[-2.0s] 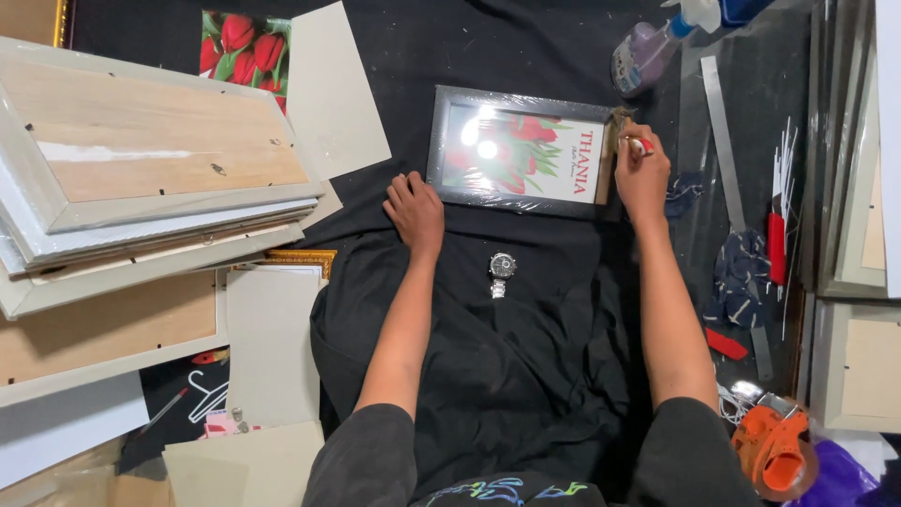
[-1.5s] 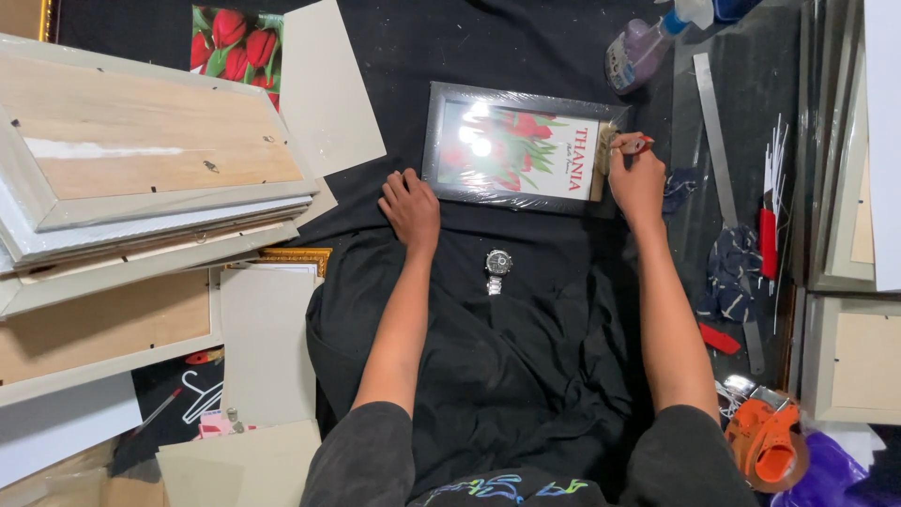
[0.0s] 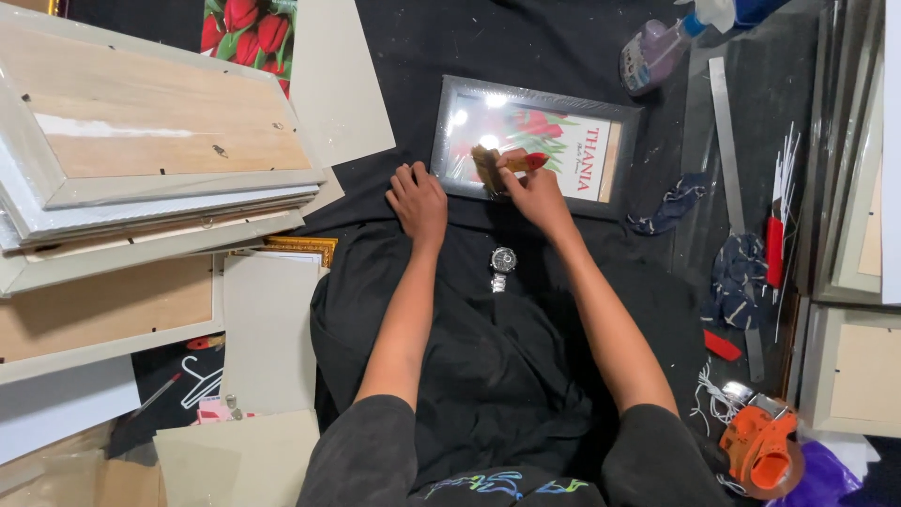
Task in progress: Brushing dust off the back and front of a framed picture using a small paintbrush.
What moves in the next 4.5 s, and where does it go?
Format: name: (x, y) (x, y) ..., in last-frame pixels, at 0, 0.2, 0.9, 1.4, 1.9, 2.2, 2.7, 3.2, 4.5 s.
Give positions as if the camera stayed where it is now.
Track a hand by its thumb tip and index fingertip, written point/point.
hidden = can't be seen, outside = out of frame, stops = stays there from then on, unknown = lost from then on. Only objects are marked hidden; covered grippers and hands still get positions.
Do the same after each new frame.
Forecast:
wooden paintbrush with red-tipped handle: (505, 166) (492, 164) (481, 137) (508, 116) (609, 134) (589, 173) (632, 128) (521, 105) (482, 161)
right hand: (499, 172)/(497, 166) (484, 169)/(481, 162) (475, 141)/(472, 133) (508, 114)/(506, 108) (613, 127)/(610, 123) (584, 184)/(581, 178) (627, 134)/(624, 127) (510, 108)/(519, 101) (470, 187)/(468, 173)

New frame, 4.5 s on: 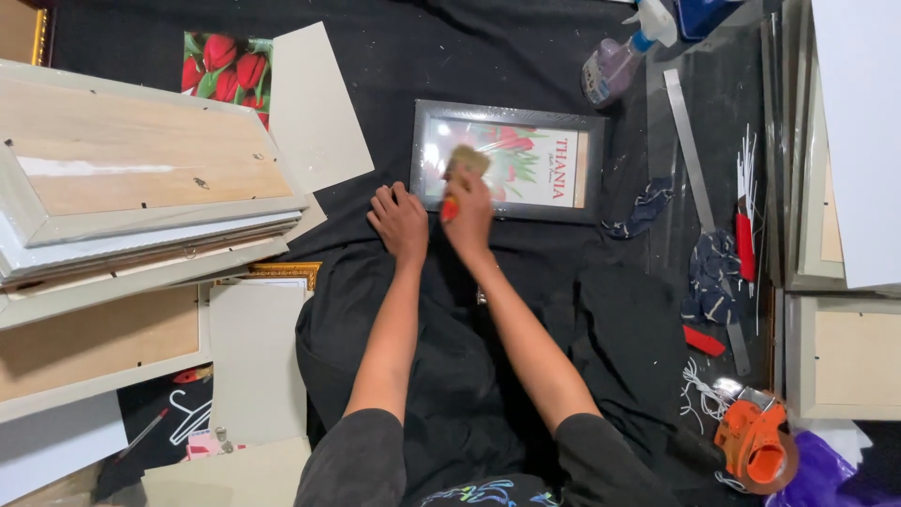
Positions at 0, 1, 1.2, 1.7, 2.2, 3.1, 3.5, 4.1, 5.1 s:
wooden paintbrush with red-tipped handle: (460, 179) (421, 202) (505, 198) (501, 208) (562, 205) (534, 184) (499, 161) (556, 144) (556, 112)
right hand: (451, 205)/(448, 191) (428, 194)/(422, 189) (506, 189)/(510, 182) (469, 223)/(471, 218) (565, 203)/(571, 194) (534, 177)/(551, 176) (476, 170)/(465, 166) (560, 129)/(578, 130) (557, 101)/(573, 92)

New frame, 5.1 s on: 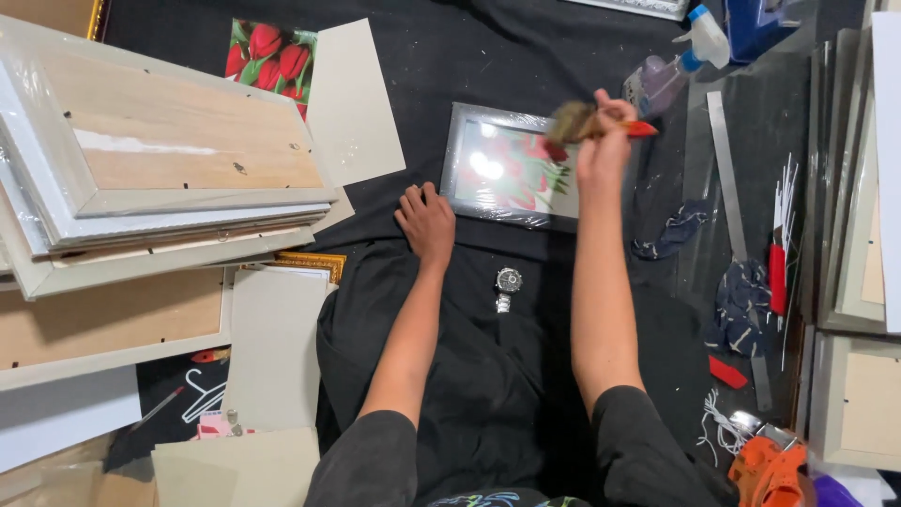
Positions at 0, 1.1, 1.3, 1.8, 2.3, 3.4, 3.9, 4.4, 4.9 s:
wooden paintbrush with red-tipped handle: (595, 125) (453, 121) (440, 156) (477, 175) (518, 201) (689, 175) (668, 180) (652, 160) (616, 160)
left hand: (431, 196)/(429, 193) (435, 198)/(430, 192) (439, 195)/(433, 196) (438, 191)/(433, 193) (435, 191)/(434, 193) (448, 194)/(439, 186) (471, 206)/(439, 181) stops
right hand: (597, 114)/(615, 106) (440, 144)/(430, 134) (426, 150)/(419, 141) (484, 164)/(470, 160) (519, 203)/(504, 189) (713, 158)/(696, 153) (657, 178)/(667, 166) (643, 163)/(645, 159) (630, 160)/(622, 156)

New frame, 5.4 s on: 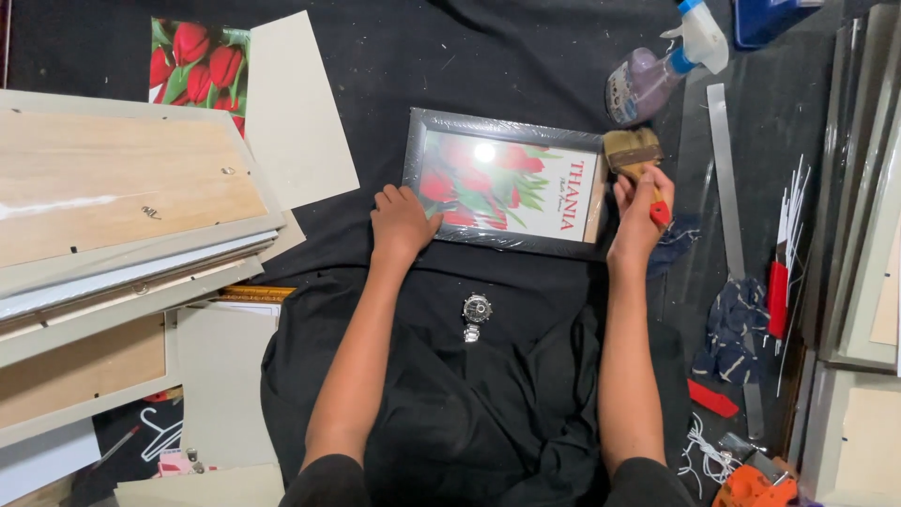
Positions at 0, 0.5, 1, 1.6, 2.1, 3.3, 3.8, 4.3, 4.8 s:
wooden paintbrush with red-tipped handle: (642, 169) (557, 167) (521, 183) (614, 178) (525, 183) (591, 172) (511, 203) (585, 163) (540, 191)
right hand: (648, 176)/(648, 165) (580, 179)/(568, 168) (541, 194)/(536, 184) (663, 179)/(662, 180) (565, 179)/(565, 175) (646, 179)/(647, 177) (538, 192)/(537, 200) (625, 172)/(623, 176) (602, 177)/(608, 174)

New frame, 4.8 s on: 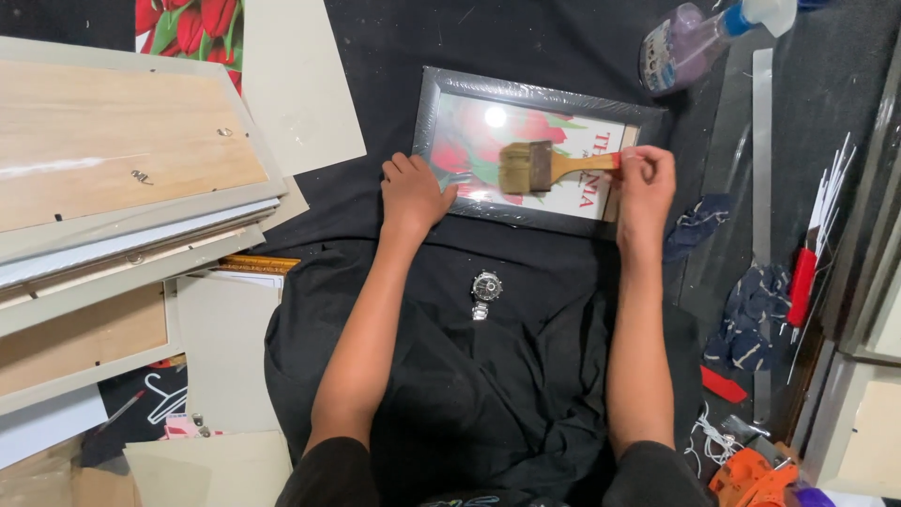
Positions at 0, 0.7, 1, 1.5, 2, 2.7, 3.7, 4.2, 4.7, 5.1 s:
wooden paintbrush with red-tipped handle: (559, 165) (535, 146) (591, 152) (545, 151) (593, 168) (515, 175) (528, 190) (640, 157) (537, 192) (613, 166)
right hand: (628, 151)/(635, 148) (580, 192)/(593, 168) (660, 161)/(682, 149) (600, 156)/(618, 149) (655, 169)/(673, 156) (567, 195)/(577, 173) (585, 217)/(586, 196) (720, 157)/(724, 163) (596, 211)/(597, 191) (680, 155)/(708, 152)

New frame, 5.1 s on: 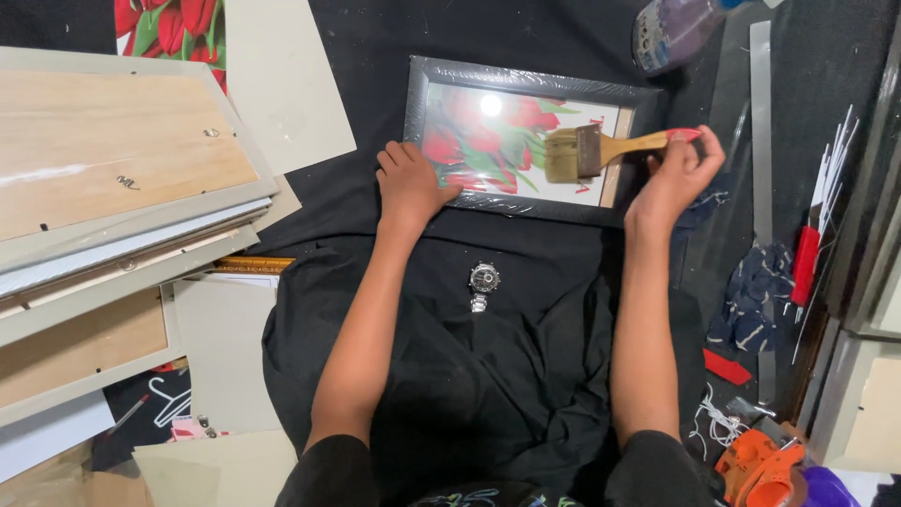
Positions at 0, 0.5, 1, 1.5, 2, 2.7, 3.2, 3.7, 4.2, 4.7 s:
wooden paintbrush with red-tipped handle: (608, 148) (531, 168) (594, 141) (564, 164) (555, 146) (585, 149) (586, 158) (587, 133) (610, 127) (553, 141)
left hand: (460, 189)/(405, 152) (457, 181)/(405, 152) (456, 180)/(406, 153) (454, 181)/(405, 153) (455, 179)/(407, 152) (454, 181)/(406, 154) (453, 179)/(405, 154) (454, 178)/(406, 153) (411, 151)/(400, 136) (436, 117)/(445, 135)
right hand: (676, 133)/(705, 128) (588, 182)/(589, 166) (659, 134)/(681, 131) (627, 169)/(641, 149) (617, 144)/(638, 129) (649, 132)/(676, 133) (653, 151)/(670, 127) (627, 127)/(627, 119) (654, 126)/(650, 119) (584, 134)/(581, 133)

